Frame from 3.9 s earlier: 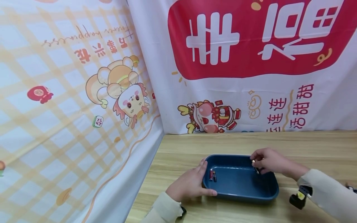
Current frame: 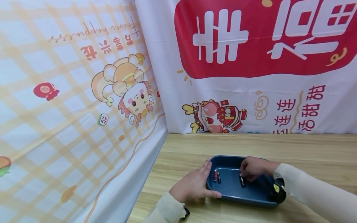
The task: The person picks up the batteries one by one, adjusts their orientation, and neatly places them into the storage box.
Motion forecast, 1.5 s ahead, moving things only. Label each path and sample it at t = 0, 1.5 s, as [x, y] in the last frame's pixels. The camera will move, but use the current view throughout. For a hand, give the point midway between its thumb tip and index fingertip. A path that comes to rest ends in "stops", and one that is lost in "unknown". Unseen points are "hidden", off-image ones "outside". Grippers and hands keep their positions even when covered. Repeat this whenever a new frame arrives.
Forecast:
right hand: [238, 173] [262, 166]

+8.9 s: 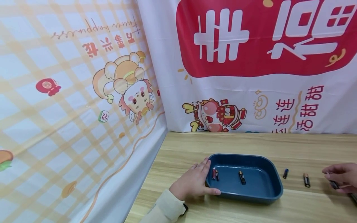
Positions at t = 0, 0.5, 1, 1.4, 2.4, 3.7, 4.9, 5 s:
small blue battery: [286, 173] [286, 173] [286, 173] [286, 173] [286, 173] hidden [271, 159] [268, 159]
black battery with silver tip: hidden hidden [317, 184] [309, 185] hidden hidden hidden hidden

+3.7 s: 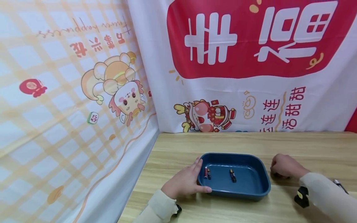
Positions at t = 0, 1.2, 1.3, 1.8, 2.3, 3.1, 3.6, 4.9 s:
small blue battery: hidden [258, 156] [256, 156] [248, 159] [240, 170] [228, 178] [216, 179] [216, 179]
right hand: [269, 170] [253, 156] [251, 156] [244, 158] [236, 170] [225, 172] [232, 171] [261, 179]

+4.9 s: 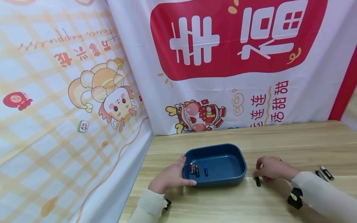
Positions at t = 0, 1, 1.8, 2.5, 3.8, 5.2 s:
black battery with silver tip: [257, 180] [255, 159] [240, 160] [225, 166] [213, 171] [205, 169]
left hand: [188, 168] [193, 170] [196, 172] unknown
right hand: [252, 172] [248, 154] [233, 154] [218, 160] [208, 167] [229, 155]

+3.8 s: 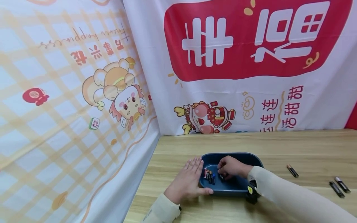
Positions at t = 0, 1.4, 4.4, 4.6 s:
black battery with silver tip: [221, 175] [213, 171] stops
black and silver battery: [342, 185] [342, 185] [329, 163] [318, 160]
right hand: [215, 170] [238, 160] [322, 162] [312, 158]

